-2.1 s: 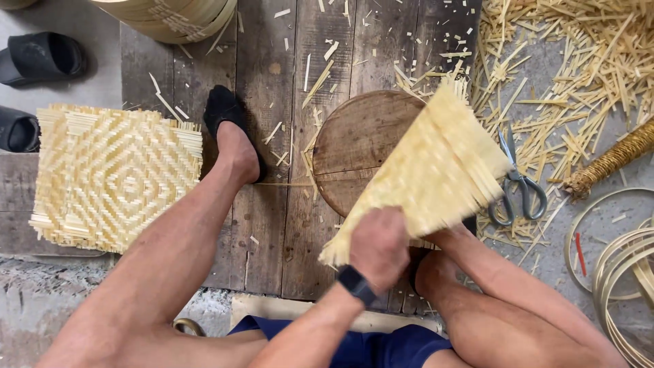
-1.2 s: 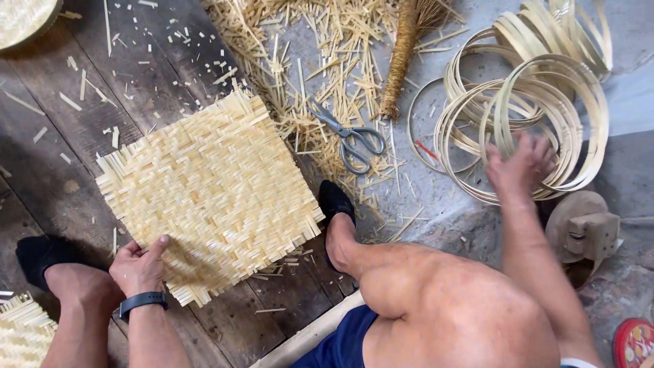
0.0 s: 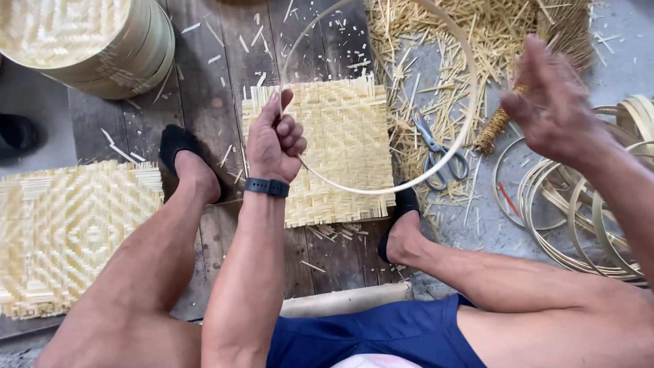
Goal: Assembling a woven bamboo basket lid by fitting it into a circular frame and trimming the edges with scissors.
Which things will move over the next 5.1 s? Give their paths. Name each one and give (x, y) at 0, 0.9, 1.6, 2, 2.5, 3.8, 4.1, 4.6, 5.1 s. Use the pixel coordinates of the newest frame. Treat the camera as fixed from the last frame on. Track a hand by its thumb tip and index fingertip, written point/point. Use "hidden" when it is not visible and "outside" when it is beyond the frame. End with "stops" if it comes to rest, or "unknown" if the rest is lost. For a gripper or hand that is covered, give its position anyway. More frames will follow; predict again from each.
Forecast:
woven bamboo mat: (322, 151) (322, 151) (322, 151) (322, 151) (322, 151) (318, 136) (314, 139) (316, 151) (313, 153)
thin bamboo hoop: (378, 90) (342, 101) (312, 154) (311, 154) (313, 154) (321, 149) (317, 146) (320, 157) (317, 159)
left hand: (273, 96)/(292, 96) (243, 112)/(255, 124) (253, 169)/(242, 159) (254, 171)/(245, 166) (257, 175)/(252, 175) (300, 94)/(301, 92) (304, 93)/(301, 97) (305, 96)/(295, 117) (302, 104)/(291, 125)
right hand: (508, 97)/(536, 45) (443, 104)/(438, 77) (368, 146)/(370, 130) (369, 145)/(372, 136) (370, 151)/(374, 143) (301, 206)/(293, 176) (309, 95)/(311, 83) (330, 110)/(326, 112) (335, 113)/(339, 121)

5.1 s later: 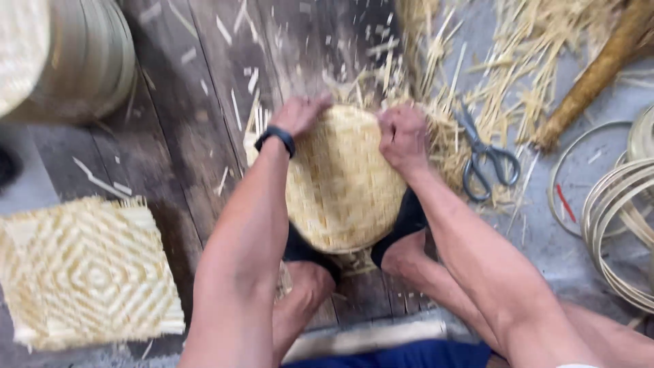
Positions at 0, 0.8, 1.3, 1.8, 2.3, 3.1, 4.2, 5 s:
woven bamboo mat: (342, 176) (340, 198) (330, 200) (327, 194) (334, 166) (358, 175) (350, 170) (349, 173)
thin bamboo hoop: (347, 178) (346, 195) (339, 196) (328, 192) (333, 165) (353, 171) (348, 169) (344, 172)
gray metal scissors: (482, 153) (482, 153) (482, 153) (482, 153) (482, 153) (482, 153) (449, 164) (420, 142)
left hand: (330, 102)/(316, 121) (283, 110)/(275, 102) (262, 151)/(274, 173) (225, 164)/(246, 186) (248, 164)/(265, 172) (254, 151)/(280, 158) (388, 162)/(339, 128) (380, 183)/(351, 133)
right hand: (376, 125)/(380, 130) (285, 114)/(294, 116) (262, 148)/(302, 148) (484, 184)/(497, 156) (427, 188)/(424, 180) (447, 167)/(427, 155) (429, 192)/(432, 192) (417, 153)/(446, 141)

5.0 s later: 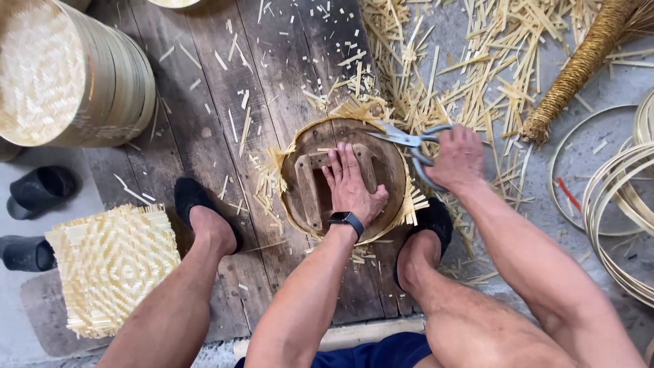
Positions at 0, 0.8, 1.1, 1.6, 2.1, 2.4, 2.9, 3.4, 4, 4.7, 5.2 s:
gray metal scissors: (417, 143) (427, 148) (428, 145) (422, 147) (424, 141) (397, 138) (399, 133) (398, 132) (405, 137) (420, 139) (419, 147)
left hand: (382, 187)/(345, 142) (364, 219)/(371, 163) (358, 215)/(362, 166) (380, 198)/(337, 160) (371, 216)/(347, 163) (370, 221)/(350, 167) (356, 230)/(360, 174) (340, 229)/(361, 183) (381, 200)/(351, 150) (360, 224)/(372, 172) (396, 197)/(341, 162)
right hand: (419, 154)/(448, 139) (434, 156)/(454, 147) (440, 152)/(450, 146) (435, 151)/(444, 146) (440, 147)/(448, 146) (423, 144)/(429, 128) (416, 140)/(437, 134) (421, 143)/(434, 135) (429, 143)/(439, 140) (433, 146)/(447, 135) (434, 164)/(449, 143)

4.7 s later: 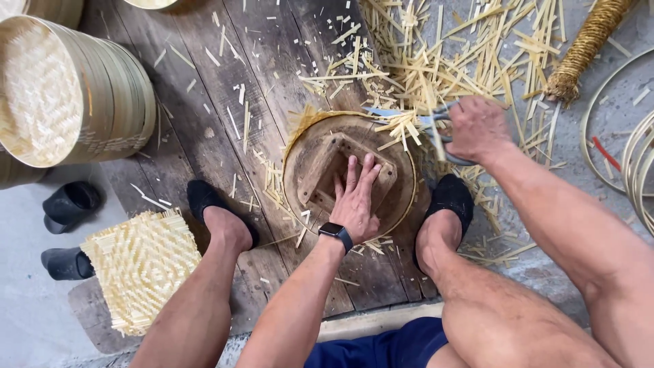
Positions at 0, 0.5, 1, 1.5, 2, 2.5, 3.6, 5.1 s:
gray metal scissors: (427, 122) (427, 131) (430, 137) (430, 125) (442, 111) (444, 123) (470, 90) (497, 103)
left hand: (370, 217)/(375, 164) (403, 187)/(344, 156) (401, 178)/(347, 158) (396, 198)/(357, 158) (388, 213)/(362, 163) (388, 216)/(361, 164) (380, 216)/(376, 179) (299, 149)/(296, 152)
right hand: (443, 128)/(458, 113) (446, 146)/(462, 122) (441, 149)/(460, 138) (450, 129)/(464, 119) (461, 114)/(481, 113) (469, 140)/(478, 114) (479, 111)/(500, 110) (413, 145)/(419, 132)

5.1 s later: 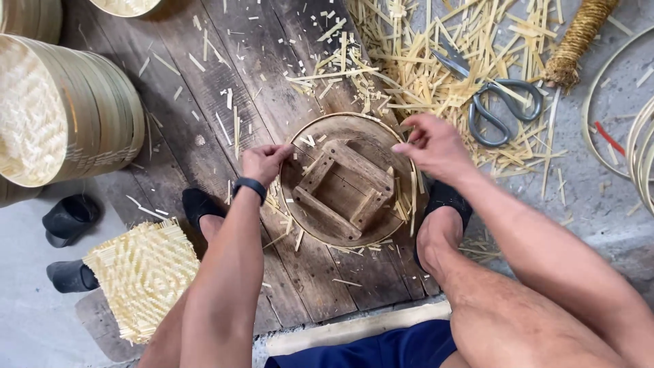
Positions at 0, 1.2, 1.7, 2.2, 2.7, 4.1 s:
woven bamboo mat: hidden hidden hidden (261, 138) (310, 162) outside
thin bamboo hoop: (347, 180) (347, 158) (320, 121) (261, 138) (310, 162) outside
round wooden stool mold: (346, 183) (350, 156) (344, 116) (458, 160) hidden (369, 142)
left hand: (288, 148)/(285, 152) (337, 226)/(331, 229) (305, 194)/(282, 188) (192, 185)/(218, 180) (216, 151)/(232, 160) (71, 161)/(56, 137)
right hand: (403, 140)/(410, 127) (414, 178)/(422, 177) (354, 151)/(335, 137) (540, 175)/(471, 134) (423, 170)/(401, 179) (452, 178)/(448, 177)

